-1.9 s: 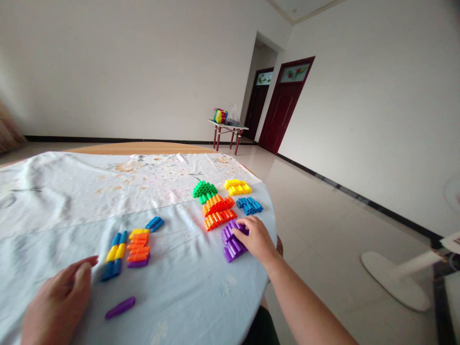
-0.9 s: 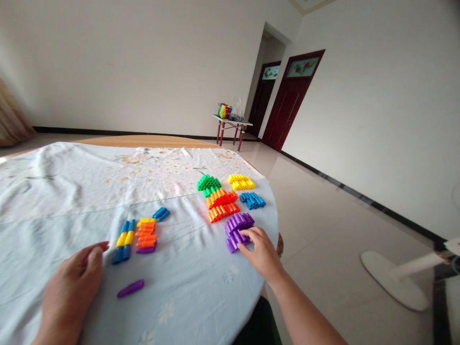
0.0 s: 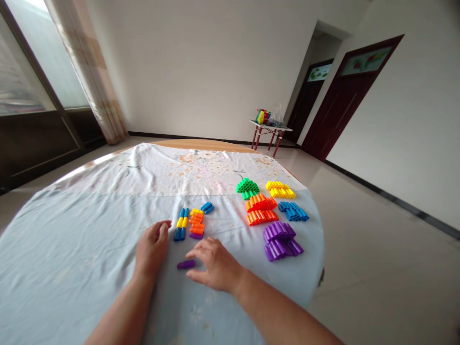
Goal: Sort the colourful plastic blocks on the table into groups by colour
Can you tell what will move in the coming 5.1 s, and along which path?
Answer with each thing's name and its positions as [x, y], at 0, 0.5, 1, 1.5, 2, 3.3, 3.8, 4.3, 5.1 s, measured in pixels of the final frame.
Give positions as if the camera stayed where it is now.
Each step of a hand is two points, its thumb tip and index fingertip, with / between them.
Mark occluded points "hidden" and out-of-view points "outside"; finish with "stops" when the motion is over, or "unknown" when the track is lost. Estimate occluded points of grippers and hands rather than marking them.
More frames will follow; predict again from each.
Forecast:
single purple block: [186, 265] [198, 252] [209, 242] [214, 239] stops
small purple block cluster: [196, 236] [194, 237] [208, 228] [218, 226] [221, 223] [289, 238] [294, 243] [288, 242] hidden
right hand: [186, 277]/[185, 259] [203, 240]/[194, 238] [211, 231]/[202, 222] [216, 226]/[218, 223] [223, 229]/[219, 220] [289, 244]/[287, 236] [297, 248]/[294, 241] [295, 244]/[289, 238] [216, 241]/[211, 234]

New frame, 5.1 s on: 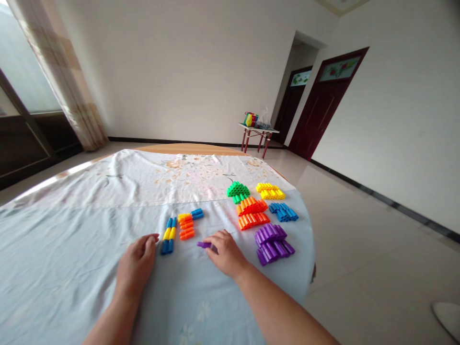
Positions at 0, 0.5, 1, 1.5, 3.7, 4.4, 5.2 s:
single purple block: [205, 245] [204, 245] [206, 240] [286, 241] hidden hidden hidden
light orange block cluster: [186, 223] [186, 223] [186, 223] [186, 223] [185, 224] [201, 235] [203, 236]
right hand: [207, 251]/[202, 244] [209, 249]/[206, 245] [212, 245]/[209, 241] [291, 249]/[290, 243] [190, 226]/[185, 216] [197, 237]/[197, 231] [204, 241]/[198, 232]

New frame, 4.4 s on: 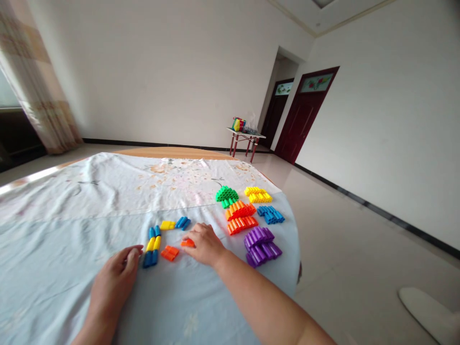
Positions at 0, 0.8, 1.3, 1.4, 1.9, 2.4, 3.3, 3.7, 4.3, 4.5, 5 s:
light orange block cluster: [188, 243] [191, 245] [250, 196] [250, 199] [250, 202] stops
orange block cluster: [170, 253] [170, 253] [170, 253] [170, 253] [170, 253] [170, 253] [170, 255] [180, 250] [189, 251] [191, 255] [214, 233]
right hand: [185, 246]/[184, 239] [191, 250]/[185, 240] [250, 203]/[244, 193] [252, 204]/[245, 195] [252, 207]/[244, 200] [256, 205]/[245, 199] [174, 264]/[171, 250] [178, 256]/[177, 248] [184, 261]/[185, 248] [185, 264]/[189, 253] [211, 242]/[213, 232]

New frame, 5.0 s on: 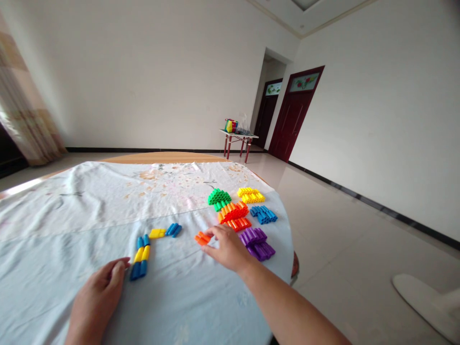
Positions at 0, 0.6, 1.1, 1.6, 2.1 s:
orange block cluster: [203, 239] [240, 220] [240, 221] [239, 223] [242, 225]
right hand: [202, 248]/[203, 238] [242, 224]/[242, 220] [241, 225]/[242, 222] [242, 221]/[240, 222] [190, 245]/[185, 237]

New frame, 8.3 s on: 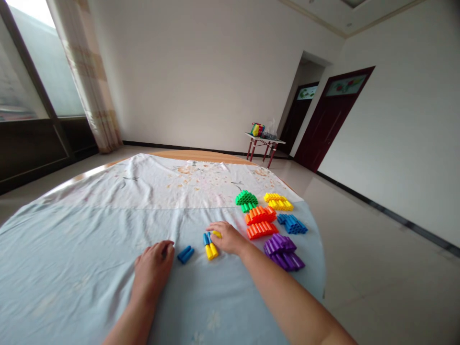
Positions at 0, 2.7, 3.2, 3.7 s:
small yellow block cluster: [216, 234] [285, 191] [278, 194] [282, 194]
right hand: [212, 238]/[205, 232] [281, 192]/[284, 195] [280, 193]/[281, 196] [274, 181]/[271, 185]

